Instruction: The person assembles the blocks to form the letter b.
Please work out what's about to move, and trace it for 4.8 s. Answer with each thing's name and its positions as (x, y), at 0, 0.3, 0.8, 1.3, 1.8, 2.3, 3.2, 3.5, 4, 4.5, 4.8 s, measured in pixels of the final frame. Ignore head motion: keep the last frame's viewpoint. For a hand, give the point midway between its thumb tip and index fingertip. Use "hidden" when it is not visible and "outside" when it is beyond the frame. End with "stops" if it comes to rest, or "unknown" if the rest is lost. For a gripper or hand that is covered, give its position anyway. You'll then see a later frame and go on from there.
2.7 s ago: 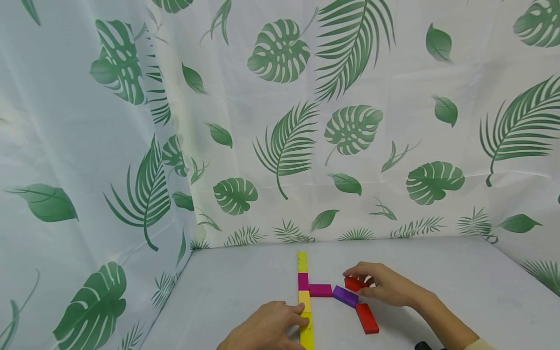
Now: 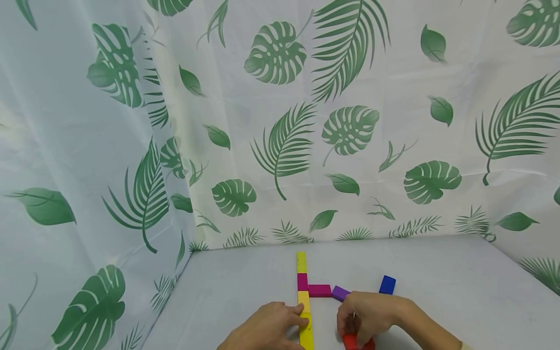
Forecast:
red wooden block: (351, 341) (353, 343) (357, 344) (359, 344) (360, 344) (365, 342) stops
right hand: (358, 339) (360, 341) (363, 344) (365, 345) (364, 342) (349, 317) (353, 293) (358, 285) (368, 286) (377, 288) (382, 290)

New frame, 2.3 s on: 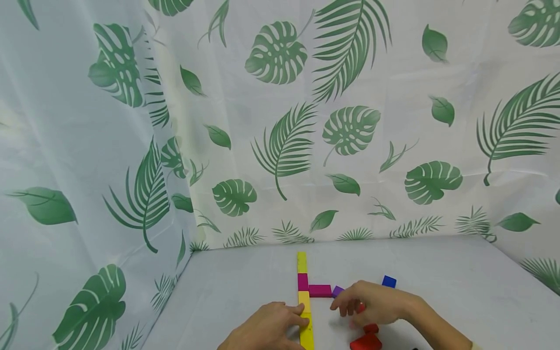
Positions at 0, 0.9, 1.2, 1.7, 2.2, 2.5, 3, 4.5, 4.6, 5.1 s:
blue wooden block: (388, 283) (388, 283) (388, 283) (388, 283) (388, 283) (388, 283) (387, 287) (376, 286) (373, 285) (359, 290)
right hand: (349, 318) (353, 293) (358, 286) (368, 286) (378, 288) (383, 290) (389, 289) (378, 288) (376, 287) (360, 287)

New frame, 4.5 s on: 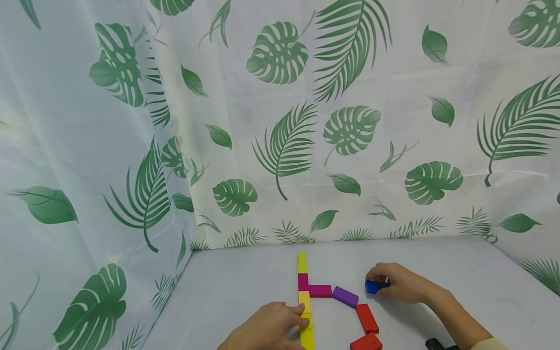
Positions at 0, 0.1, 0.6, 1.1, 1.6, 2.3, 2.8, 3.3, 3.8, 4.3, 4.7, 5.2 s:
blue wooden block: (376, 286) (374, 285) (360, 290) (345, 300) (339, 310) (333, 323) (329, 334) (327, 341) (325, 342) stops
right hand: (379, 288) (376, 287) (361, 287) (348, 299) (341, 307) (336, 321) (332, 331) (333, 337) (331, 340) stops

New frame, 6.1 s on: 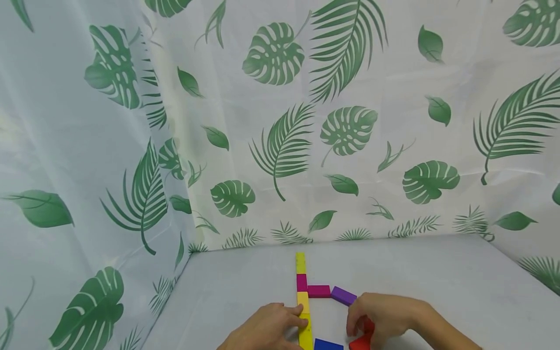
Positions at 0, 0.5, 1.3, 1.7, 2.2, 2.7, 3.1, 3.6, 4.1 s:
right hand: (367, 342) (365, 346) (360, 346) (359, 345) (358, 345) (357, 340) (365, 311) (376, 314) (376, 316)

